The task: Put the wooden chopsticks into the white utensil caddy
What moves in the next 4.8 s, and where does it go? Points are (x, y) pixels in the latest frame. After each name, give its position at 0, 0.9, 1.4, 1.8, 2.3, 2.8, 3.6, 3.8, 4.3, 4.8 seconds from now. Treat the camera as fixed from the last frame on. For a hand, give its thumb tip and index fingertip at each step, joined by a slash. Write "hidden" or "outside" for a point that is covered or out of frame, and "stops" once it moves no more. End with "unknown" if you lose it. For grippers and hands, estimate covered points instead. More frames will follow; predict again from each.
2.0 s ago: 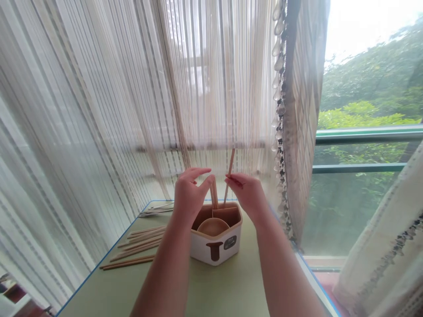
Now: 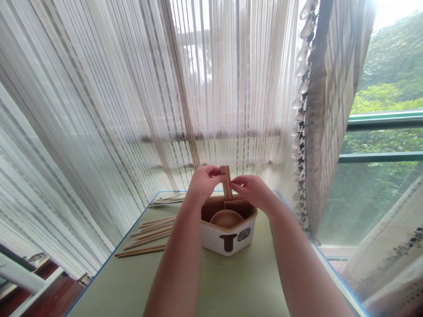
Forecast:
brown wooden chopstick: hidden hidden (154, 254) (157, 251) (152, 255) (147, 250) (162, 237) (163, 235) (162, 234) (188, 206)
left hand: (227, 177)/(226, 173) (160, 221)/(154, 219) (130, 247)/(124, 248) (118, 260)/(118, 251) (99, 262)/(109, 253) (118, 254)/(126, 244) (157, 246)/(159, 235) (157, 246)/(159, 236) (157, 247)/(160, 239) (187, 242)/(191, 229)
right hand: (232, 185)/(228, 187) (187, 226)/(184, 227) (175, 256)/(171, 251) unknown

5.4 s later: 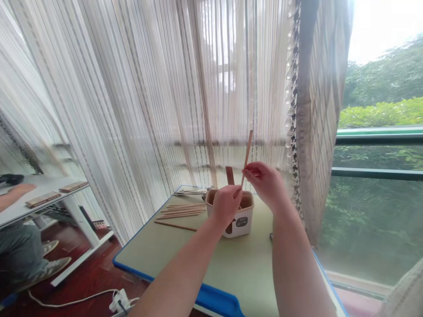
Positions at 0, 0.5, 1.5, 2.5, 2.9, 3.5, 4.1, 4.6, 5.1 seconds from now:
brown wooden chopstick: (247, 161) (243, 164) (237, 174) (235, 180) (234, 180) (234, 181) hidden hidden hidden
left hand: (242, 190)/(244, 190) (225, 174)/(225, 169) (229, 169)/(231, 165) (234, 172)/(233, 169) (235, 172)/(233, 172) (236, 174)/(233, 173) (208, 184)/(206, 181) (163, 224)/(169, 216) (164, 226)/(170, 220)
right hand: (244, 171)/(245, 171) (245, 170)/(244, 169) (240, 182)/(238, 183) (237, 185)/(234, 186) (237, 184)/(234, 187) (235, 186)/(234, 191) (236, 178)/(237, 172) (174, 228)/(172, 227) (188, 228)/(184, 227)

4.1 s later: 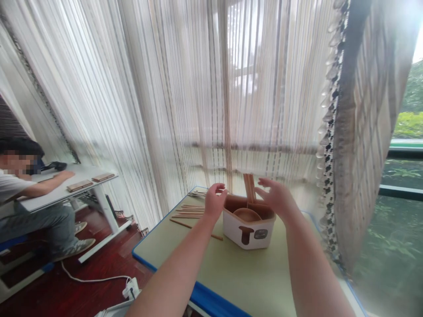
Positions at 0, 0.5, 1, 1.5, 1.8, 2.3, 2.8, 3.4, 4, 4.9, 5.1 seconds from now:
brown wooden chopstick: (192, 228) (187, 228) (191, 228) (191, 228) (191, 226) (195, 227) (191, 227) (194, 228) (191, 229) (191, 223) (186, 216)
left hand: (225, 189)/(223, 185) (177, 224)/(183, 216) (178, 225)/(184, 220) (181, 224)/(185, 224) (179, 224)/(183, 213) (179, 224)/(183, 218) (177, 222)/(180, 215) (179, 227)/(184, 223) (175, 225)/(181, 218) (181, 216)/(184, 220) (178, 209)/(182, 210)
right hand: (256, 186)/(257, 179) (190, 231)/(188, 229) (201, 231)/(197, 229) (195, 227)/(197, 216) (194, 228)/(198, 217) (198, 231)/(200, 228) (201, 229)/(201, 228) (197, 229)/(196, 228) (193, 228)/(192, 231) (191, 228)/(191, 227) (188, 225)/(187, 223)

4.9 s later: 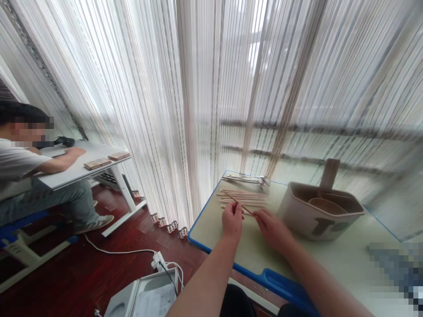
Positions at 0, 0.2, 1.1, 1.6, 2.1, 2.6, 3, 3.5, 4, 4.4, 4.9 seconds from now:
brown wooden chopstick: (246, 210) (247, 203) (382, 148) (368, 155) outside (402, 175) (374, 170) (376, 152) (377, 146) (353, 157) (341, 169)
left hand: (239, 202)/(241, 206) (244, 196)/(245, 196) (395, 146)/(387, 142) (375, 153)/(374, 148) (365, 167)/(368, 161) (355, 161)/(355, 161) (377, 150)/(361, 149) (375, 145)/(353, 140) (350, 154)/(342, 150) (362, 151)/(356, 147) (357, 154)/(348, 150)
right hand: (257, 216)/(252, 215) (257, 213)/(252, 211) (381, 161)/(369, 163) (366, 165)/(362, 171) outside outside (378, 181)/(373, 171) (384, 165)/(373, 167) (375, 163)/(367, 164) (360, 172)/(354, 175) (344, 186)/(338, 187)

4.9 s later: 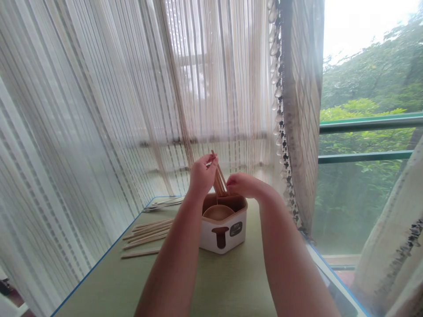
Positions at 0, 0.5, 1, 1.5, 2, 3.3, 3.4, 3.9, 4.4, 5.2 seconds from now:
left hand: (219, 158)/(218, 155) (221, 163)/(219, 159) (219, 168)/(217, 159) (216, 170)/(212, 162) (217, 175)/(214, 168) (225, 178)/(224, 174) (225, 179)/(224, 175) (227, 183)/(223, 178) (214, 166)/(198, 150) (124, 263)/(130, 259)
right hand: (229, 188)/(228, 190) (228, 188)/(226, 190) (227, 190)/(225, 191) (227, 187)/(225, 188) (224, 188)/(223, 188) (225, 189)/(223, 187) (225, 189)/(223, 188) (225, 191)/(223, 189) (242, 184)/(243, 173) (165, 266)/(163, 262)

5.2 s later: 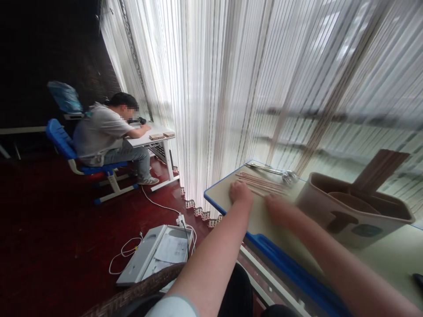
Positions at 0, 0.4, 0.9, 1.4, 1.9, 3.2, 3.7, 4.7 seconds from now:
pale wooden chopstick: (256, 193) (257, 192) (259, 190) (286, 200) (400, 165) (352, 175) (342, 177) (351, 182)
left hand: (245, 186)/(245, 186) (242, 185)/(244, 184) (254, 181)/(255, 184) (274, 178)/(274, 181) (396, 152)/(379, 145) (370, 169)/(358, 161) (356, 170)/(349, 168) (354, 166)/(357, 166)
right hand: (272, 205)/(267, 202) (272, 204)/(270, 204) (267, 201)/(266, 204) (287, 205)/(282, 201) (394, 192)/(396, 203) (345, 181)/(344, 185) (337, 187)/(337, 190) (346, 196)/(342, 200)

